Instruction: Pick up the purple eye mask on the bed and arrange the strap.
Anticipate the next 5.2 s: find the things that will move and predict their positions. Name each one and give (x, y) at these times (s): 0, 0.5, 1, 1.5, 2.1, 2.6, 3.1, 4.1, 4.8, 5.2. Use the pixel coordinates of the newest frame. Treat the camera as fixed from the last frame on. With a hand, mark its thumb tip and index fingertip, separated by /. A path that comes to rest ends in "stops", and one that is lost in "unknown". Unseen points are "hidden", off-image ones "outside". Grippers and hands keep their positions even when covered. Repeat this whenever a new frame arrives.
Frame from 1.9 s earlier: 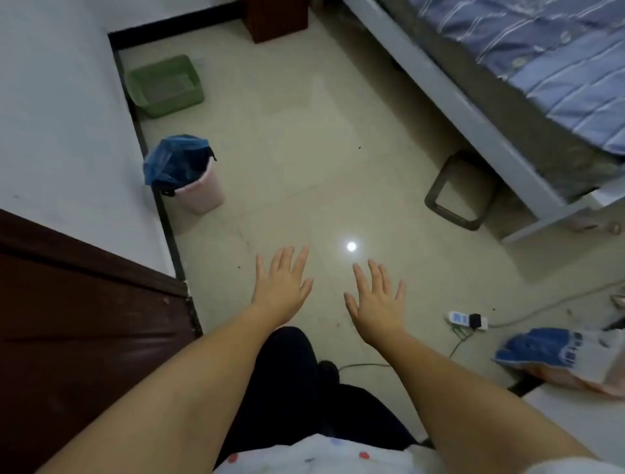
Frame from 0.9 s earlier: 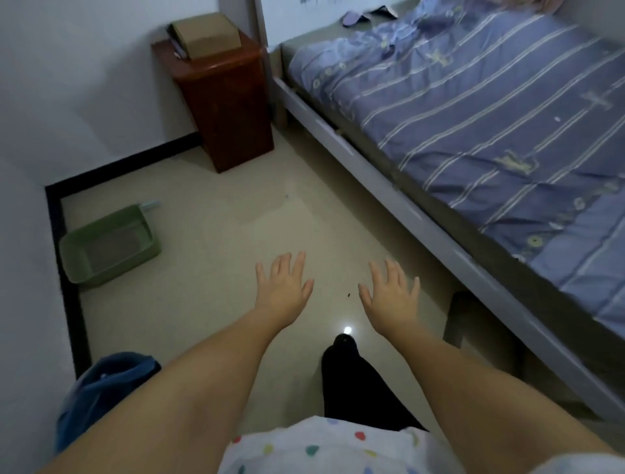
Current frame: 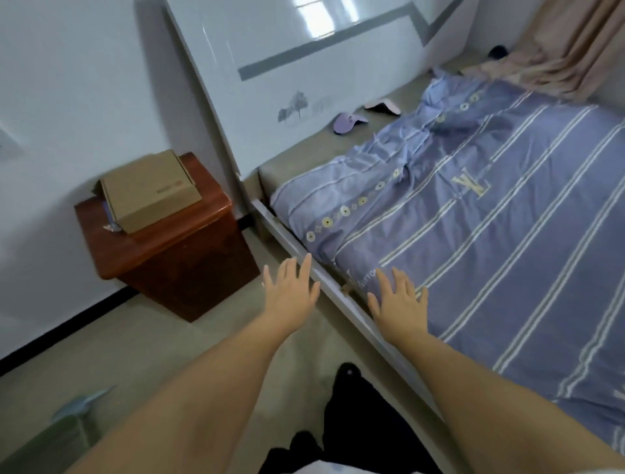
purple eye mask: (347, 121) (347, 121) (347, 121) (351, 128) (355, 103) (320, 44) (261, 58) (312, 74) (311, 58) (319, 86)
left hand: (316, 280)/(305, 252) (334, 165)/(326, 153) (339, 139)/(330, 137) (340, 140)/(337, 139) (352, 113)/(354, 118) (308, 39)/(314, 29) (257, 95)/(264, 100) (293, 89)/(282, 27) (315, 129)/(315, 145) (308, 85)/(325, 76)
right hand: (371, 293)/(381, 268) (368, 166)/(374, 157) (353, 164)/(360, 160) (353, 166)/(360, 163) (372, 105)/(363, 101) (347, 21)/(324, 37) (272, 44)/(271, 49) (322, 72)/(326, 79) (324, 57)/(328, 63) (295, 92)/(291, 92)

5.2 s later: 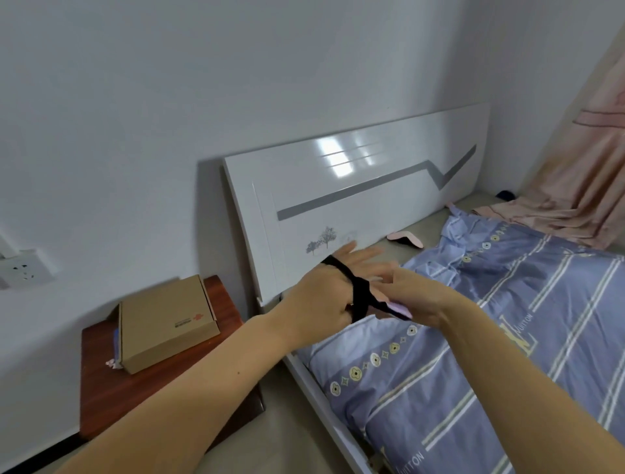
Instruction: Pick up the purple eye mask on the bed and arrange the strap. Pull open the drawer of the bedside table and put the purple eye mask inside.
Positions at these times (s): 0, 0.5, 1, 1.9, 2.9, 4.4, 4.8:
purple eye mask: (391, 308) (395, 335) (334, 322) (228, 405) (242, 401) (155, 427) hidden
wooden bedside table drawer: hidden hidden hidden (180, 390) (192, 405) (214, 411) (214, 411)
left hand: (377, 304)/(395, 294) (356, 321)/(370, 318) (292, 320)/(324, 312) (134, 440)/(129, 437) outside/(113, 471) (149, 444)/(151, 445) (229, 321)/(229, 311)
right hand: (356, 294)/(354, 301) (347, 282)/(340, 286) (340, 281)/(326, 292) (233, 394)/(240, 401) (252, 397)/(252, 400) (194, 404)/(203, 398) (278, 315)/(285, 305)

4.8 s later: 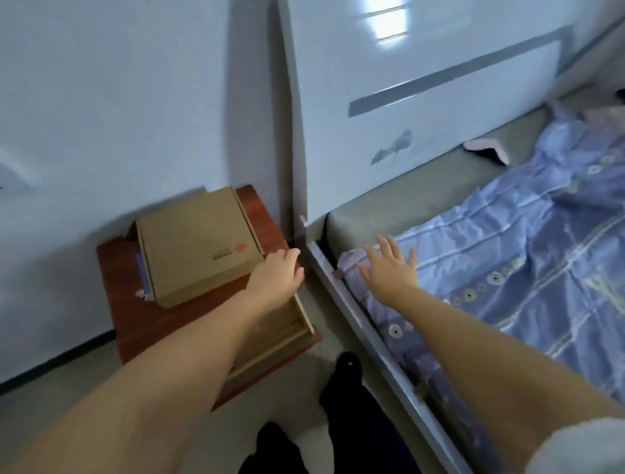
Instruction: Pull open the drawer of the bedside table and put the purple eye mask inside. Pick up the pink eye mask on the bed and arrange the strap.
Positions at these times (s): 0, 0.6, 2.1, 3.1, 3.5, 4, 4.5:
pink eye mask: (487, 149) (487, 149) (504, 185) (531, 170) (611, 182) (595, 157) outside
left hand: (301, 265)/(296, 249) (483, 193)/(478, 186) (518, 184)/(512, 141) (586, 303)/(614, 313) (615, 271)/outside (531, 282)/(501, 175) outside
right hand: (362, 261)/(366, 245) (509, 199)/(512, 194) (547, 178)/(537, 177) outside outside outside outside

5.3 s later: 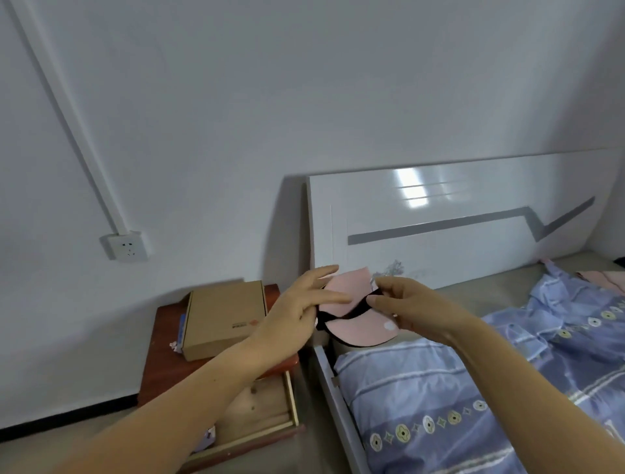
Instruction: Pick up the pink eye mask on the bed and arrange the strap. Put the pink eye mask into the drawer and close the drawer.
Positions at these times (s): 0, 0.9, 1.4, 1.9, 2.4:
pink eye mask: (357, 310) (243, 409) (243, 410) (243, 410) hidden
wooden bedside table drawer: (249, 415) (249, 415) (249, 415) (230, 420) (227, 390)
left hand: (308, 303)/(354, 294) (227, 415)/(230, 416) (222, 434)/(226, 433) (196, 462)/(203, 465) (193, 403)/(196, 406)
right hand: (365, 297)/(355, 301) (256, 404)/(255, 404) (262, 420)/(259, 426) (265, 440)/(267, 432) (261, 390)/(260, 380)

